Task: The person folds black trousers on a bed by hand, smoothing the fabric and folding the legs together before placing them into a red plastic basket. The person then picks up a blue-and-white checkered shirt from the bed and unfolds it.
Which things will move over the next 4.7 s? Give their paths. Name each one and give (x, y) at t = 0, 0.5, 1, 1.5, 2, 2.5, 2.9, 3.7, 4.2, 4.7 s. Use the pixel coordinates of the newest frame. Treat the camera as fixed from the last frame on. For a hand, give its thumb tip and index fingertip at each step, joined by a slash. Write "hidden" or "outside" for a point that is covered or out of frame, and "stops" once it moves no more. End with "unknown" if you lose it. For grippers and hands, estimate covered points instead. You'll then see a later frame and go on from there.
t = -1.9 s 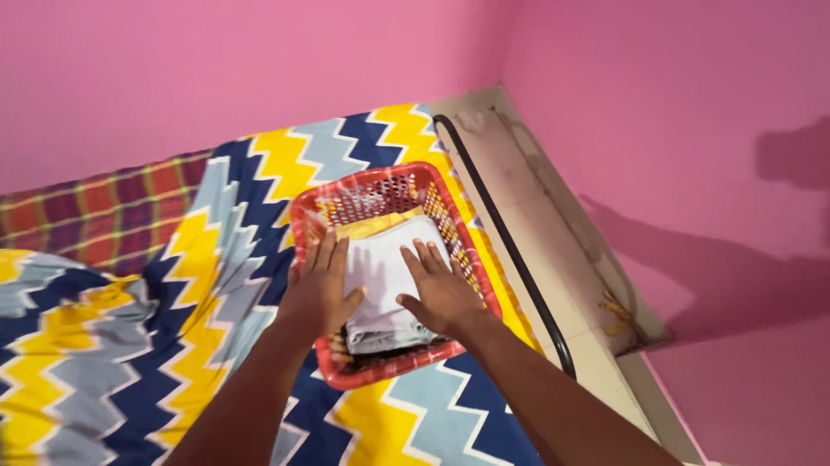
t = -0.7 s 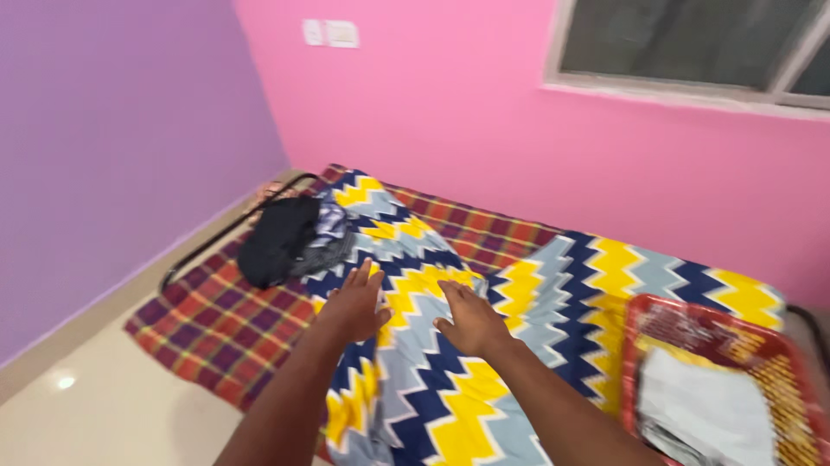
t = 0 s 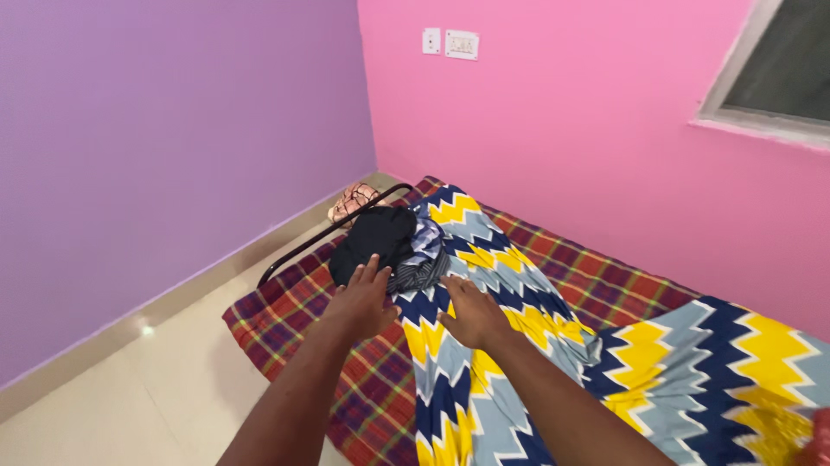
black trousers: (376, 241) (376, 241) (376, 241) (376, 241) (376, 241) (376, 241) (367, 258) (353, 232) (356, 205) (370, 204)
left hand: (396, 314)/(387, 267) (366, 250)/(361, 214) (318, 231)/(320, 202) (320, 225)/(329, 201) (343, 230)/(351, 213) (351, 248)/(360, 236) (356, 266)/(367, 255) (340, 225)/(363, 217) (376, 156)/(380, 160) (386, 107)/(389, 114)
right hand: (441, 319)/(445, 278) (408, 261)/(415, 232) (364, 246)/(377, 224) (358, 243)/(375, 223) (366, 245)/(383, 231) (365, 266)/(383, 261) (375, 271)/(398, 276) (357, 232)/(357, 236) (359, 172)/(372, 169) (449, 184)/(454, 187)

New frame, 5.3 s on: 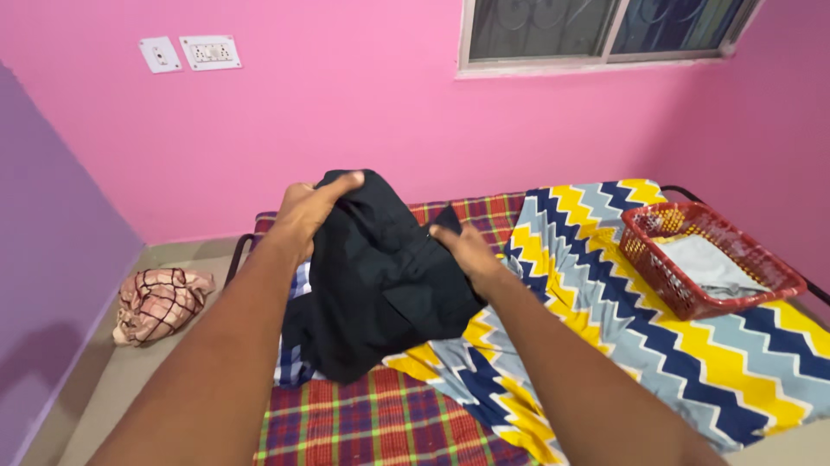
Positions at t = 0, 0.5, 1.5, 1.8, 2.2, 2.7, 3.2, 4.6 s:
black trousers: (379, 278) (419, 340) (502, 319) (516, 318) (522, 311) (523, 303) (531, 320) (514, 327)
left hand: (358, 179)/(351, 197) (395, 261)/(370, 263) (474, 213)/(461, 218) (515, 201)/(491, 192) (526, 184)/(503, 173) (510, 169)/(499, 164) (528, 216)/(521, 210) (562, 208)/(548, 220)
right hand: (437, 231)/(446, 230) (446, 200)/(443, 199) (586, 226)/(573, 226) (579, 239)/(568, 230) (581, 262)/(565, 234) (584, 236)/(593, 201) (572, 230)/(573, 209) (579, 211)/(576, 199)

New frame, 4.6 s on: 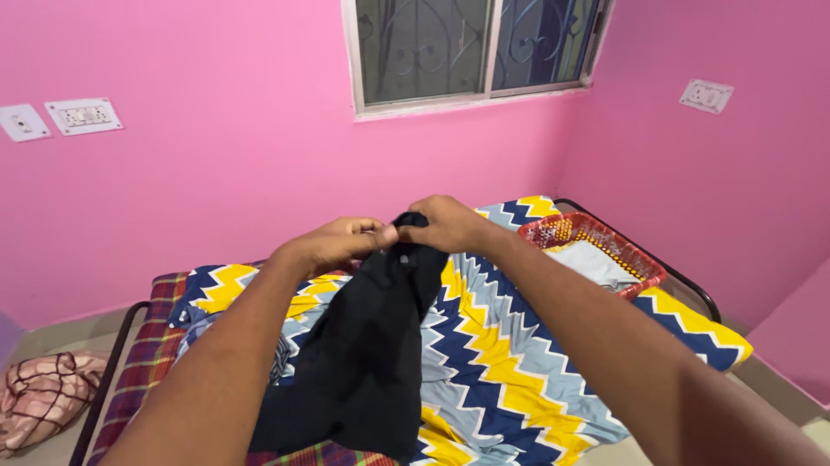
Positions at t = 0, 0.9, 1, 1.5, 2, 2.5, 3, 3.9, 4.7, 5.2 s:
black trousers: (363, 349) (379, 357) (377, 356) (364, 365) stops
left hand: (389, 234)/(391, 245) (367, 299)/(367, 284) (368, 294)/(370, 279) (383, 272)/(376, 271) (382, 267)/(381, 268) (385, 276)/(386, 272) (381, 262)/(380, 265) (382, 250)/(386, 252) (382, 269)/(380, 264) (386, 257)/(391, 254)
right hand: (399, 235)/(402, 225) (403, 295)/(393, 274) (405, 292)/(396, 283) (401, 276)/(392, 267) (398, 275)/(388, 268) (412, 275)/(411, 267) (397, 273)/(411, 268) (393, 260)/(403, 250) (408, 267)/(397, 257) (399, 264)/(394, 254)

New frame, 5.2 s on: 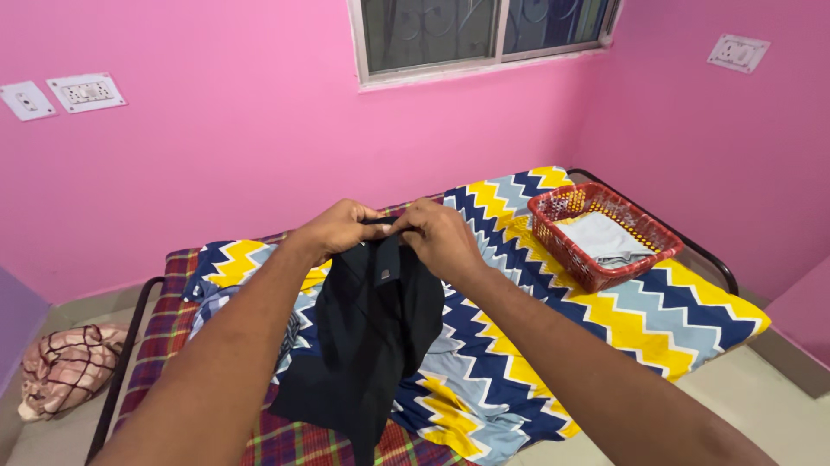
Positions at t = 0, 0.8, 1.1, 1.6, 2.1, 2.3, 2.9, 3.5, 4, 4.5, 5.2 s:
black trousers: (370, 334) (375, 336) (376, 344) (383, 333) (384, 344) (389, 345) (389, 339) (395, 341) (391, 336) (377, 324) (355, 291)
left hand: (392, 230)/(396, 227) (384, 238)/(380, 242) (355, 270)/(348, 262) (379, 244)/(378, 243) (379, 251)/(376, 253) (387, 247)/(381, 250) (382, 247)/(385, 243) (381, 246)/(389, 243) (378, 239)/(376, 242) (369, 250)/(349, 237) (289, 222)/(258, 195)
right hand: (404, 237)/(398, 227) (389, 246)/(411, 228) (400, 250)/(394, 239) (399, 250)/(408, 245) (399, 250)/(395, 244) (393, 261)/(392, 251) (401, 250)/(412, 237) (388, 256)/(398, 243) (397, 256)/(410, 239) (427, 276)/(437, 257) (466, 202)/(493, 196)

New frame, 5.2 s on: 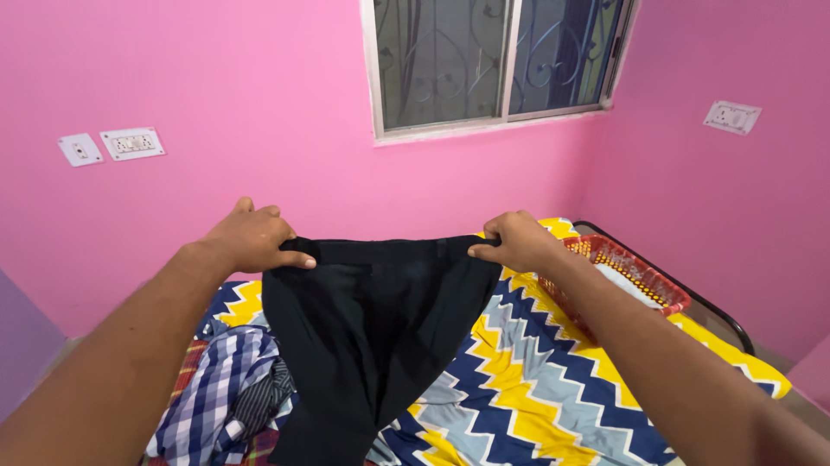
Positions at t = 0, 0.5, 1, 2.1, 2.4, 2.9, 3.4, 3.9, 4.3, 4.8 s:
black trousers: (367, 337) (365, 342) (370, 355) (377, 312) (369, 310) (365, 363) (388, 358) (390, 348) (404, 381) (411, 384)
left hand: (310, 269)/(284, 243) (315, 260)/(319, 249) (367, 257)/(365, 252) (295, 250)/(281, 253) (289, 210)/(282, 245) (381, 284)/(379, 249) (382, 271)/(383, 257) (377, 268)/(380, 250) (335, 325)/(362, 312) (370, 340)/(376, 304)
right hand: (474, 254)/(500, 249) (479, 263)/(472, 253) (391, 294)/(387, 275) (472, 245)/(467, 215) (455, 242)/(447, 221) (403, 285)/(385, 286) (430, 283)/(409, 280) (402, 267)/(404, 248) (420, 322)/(414, 299) (416, 327)/(419, 308)

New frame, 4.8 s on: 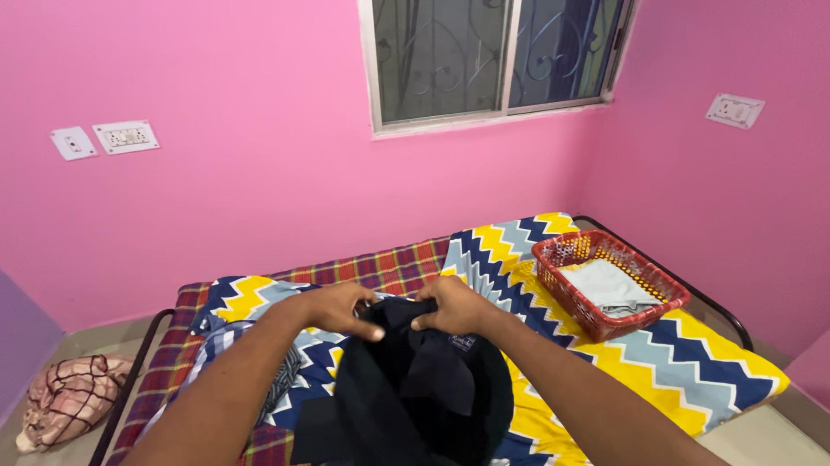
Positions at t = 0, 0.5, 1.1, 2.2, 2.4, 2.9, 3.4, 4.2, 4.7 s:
black trousers: (410, 386) (408, 377) (408, 378) (382, 368) (387, 371) (389, 363) (398, 344) (427, 310) (490, 257)
left hand: (369, 341)/(374, 304) (357, 309)/(359, 298) (373, 308)/(385, 284) (373, 277)/(378, 258) (386, 280)/(389, 260) (387, 270)/(395, 256) (356, 320)/(362, 257) (428, 210)/(440, 230) (422, 211)/(427, 205)
right hand: (416, 329)/(418, 309) (409, 316)/(421, 297) (388, 305)/(388, 288) (396, 300)/(405, 277) (402, 270)/(419, 274) (399, 275)/(403, 261) (426, 236)/(436, 223) (462, 195)/(474, 179) (529, 159)/(544, 147)

